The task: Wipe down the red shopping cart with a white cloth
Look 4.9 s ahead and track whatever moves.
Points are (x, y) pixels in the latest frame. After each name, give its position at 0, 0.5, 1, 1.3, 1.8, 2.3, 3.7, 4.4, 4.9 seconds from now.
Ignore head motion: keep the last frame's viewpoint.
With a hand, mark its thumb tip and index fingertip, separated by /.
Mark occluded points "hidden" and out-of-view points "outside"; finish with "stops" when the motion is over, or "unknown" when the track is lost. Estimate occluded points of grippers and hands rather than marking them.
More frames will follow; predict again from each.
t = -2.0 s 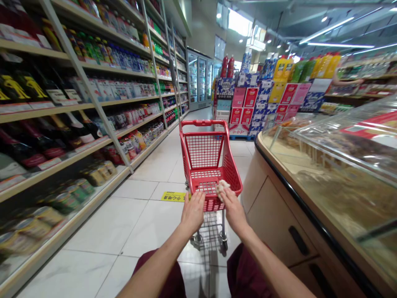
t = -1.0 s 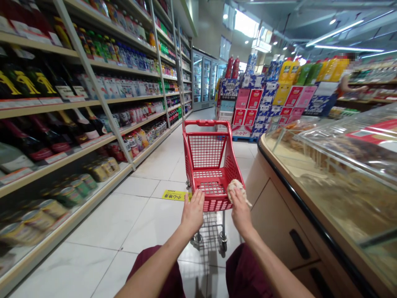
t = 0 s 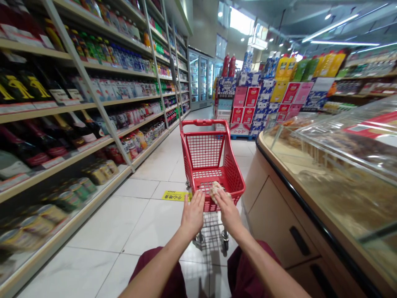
red shopping cart: (210, 172) (209, 170) (210, 172) (207, 173) (203, 174) (199, 176) (195, 181) (199, 179) (201, 176)
white cloth: (216, 190) (228, 190) (248, 181) (234, 196) (243, 197) (247, 188) (235, 182) (214, 180) hidden
left hand: (199, 211)/(205, 195) (200, 194)/(200, 195) (220, 206)/(223, 194) (206, 196)/(211, 182) (204, 186)/(203, 179) (196, 186)/(197, 176) (193, 194)/(195, 179) (197, 195)/(199, 180) (210, 190)/(214, 174)
right hand: (224, 204)/(215, 193) (232, 199)/(224, 188) (252, 194)/(245, 181) (239, 214)/(231, 195) (247, 215)/(241, 199) (254, 201)/(247, 187) (238, 190)/(231, 177) (223, 197)/(214, 181) (212, 184)/(204, 176)

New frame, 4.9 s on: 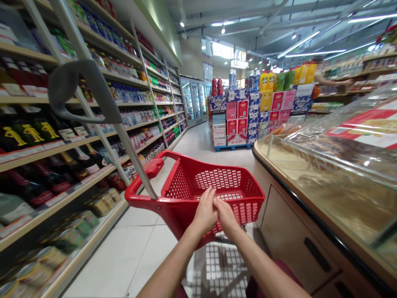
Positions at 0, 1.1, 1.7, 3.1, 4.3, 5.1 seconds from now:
red shopping cart: (202, 195) (198, 197) (197, 197) (197, 199) (196, 200) (193, 198)
white cloth: hidden (158, 191) (161, 193) (138, 194) (161, 193) (180, 200)
left hand: (213, 209)/(215, 191) (172, 195)/(176, 190) (175, 203)/(180, 195) (159, 200)/(158, 188) (163, 198)/(169, 195) (173, 206)/(180, 198)
right hand: (214, 203)/(206, 195) (232, 213)/(226, 200) (232, 213)/(225, 201) (236, 217)/(227, 206) (235, 219)/(226, 207) (233, 219)/(224, 208)

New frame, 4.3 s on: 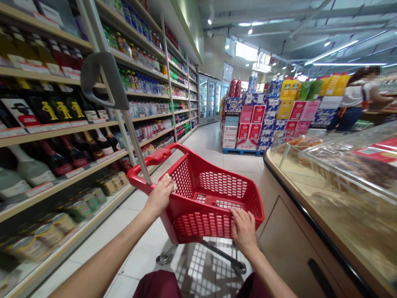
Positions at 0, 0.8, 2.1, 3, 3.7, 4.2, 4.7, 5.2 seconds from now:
white cloth: (169, 182) (185, 193) (193, 199) (195, 198) (180, 191) (176, 190) (172, 189) (172, 189)
left hand: (170, 188)/(176, 186) (178, 197)/(186, 190) (181, 204)/(190, 193) (183, 203)/(192, 193) (171, 197)/(178, 188) (172, 197)/(179, 187) (169, 195)/(175, 185) (169, 196)/(174, 186)

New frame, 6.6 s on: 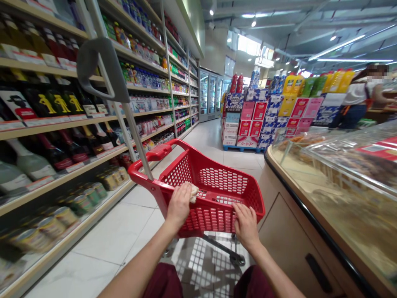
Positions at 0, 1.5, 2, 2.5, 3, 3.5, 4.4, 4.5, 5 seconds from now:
white cloth: (193, 193) (200, 197) (212, 201) (240, 206) (245, 205) (243, 204) (247, 201) (242, 200) (234, 201)
left hand: (185, 197)/(191, 187) (202, 199)/(204, 194) (203, 199)/(204, 196) (205, 199)/(206, 198) (208, 201)/(209, 199) (207, 200)/(207, 198) (210, 200)/(211, 199) stops
right hand: (240, 219)/(232, 204) (201, 211)/(200, 192) (216, 206)/(209, 196) (245, 210)/(238, 202) (256, 209)/(249, 202) (260, 215)/(250, 202) (250, 208)/(242, 200) (242, 208)/(239, 196) (245, 210)/(236, 196)

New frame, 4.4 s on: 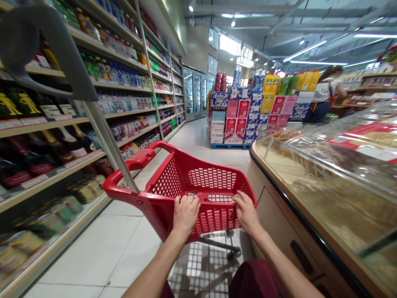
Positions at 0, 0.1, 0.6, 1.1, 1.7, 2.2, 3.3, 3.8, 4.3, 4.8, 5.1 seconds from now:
white cloth: (236, 198) (231, 197) (224, 200) (227, 199) (257, 200) (248, 198) (228, 198) (247, 196) (235, 196) (213, 197) (231, 196)
left hand: (199, 202)/(199, 201) (199, 202)/(199, 202) (200, 202)/(201, 201) (201, 202)/(202, 201) (204, 203)/(204, 202) (205, 203)/(205, 200) (205, 202)/(207, 199) (189, 200)/(190, 195) (187, 198)/(190, 196) (187, 202)/(192, 198) (186, 203)/(192, 197)
right hand: (239, 205)/(231, 198) (232, 206)/(227, 194) (235, 207)/(225, 194) (240, 207)/(230, 196) (259, 207)/(252, 197) (253, 208)/(246, 195) (239, 207)/(229, 196) (250, 204)/(242, 193) (239, 204)/(232, 192) (223, 205)/(214, 194) (233, 202)/(225, 192)

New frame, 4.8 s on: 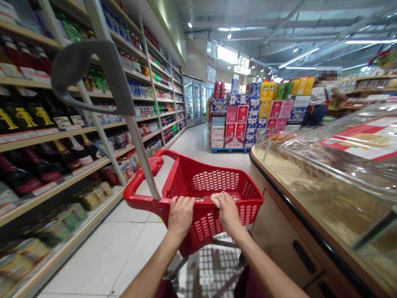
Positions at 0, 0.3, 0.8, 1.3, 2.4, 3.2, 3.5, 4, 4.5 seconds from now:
red shopping cart: (198, 200) (199, 201) (198, 199) (199, 198) (199, 198) (201, 200) (201, 204) (205, 212) (205, 212)
white cloth: (216, 199) (233, 199) (236, 197) (219, 199) (247, 217) (232, 223) (228, 210) (208, 242) (199, 242)
left hand: (191, 205)/(196, 200) (190, 206)/(196, 200) (191, 205)/(197, 199) (193, 204)/(198, 198) (193, 204)/(198, 199) (192, 206)/(198, 199) (191, 209)/(198, 200) (210, 244)/(212, 237) (207, 248)/(201, 232)
right hand: (225, 207)/(217, 197) (235, 204)/(227, 195) (242, 206)/(234, 195) (230, 208)/(222, 195) (250, 228)/(246, 215) (236, 231)/(231, 221) (233, 223)/(227, 209) (208, 251)/(210, 228) (205, 246)/(201, 232)

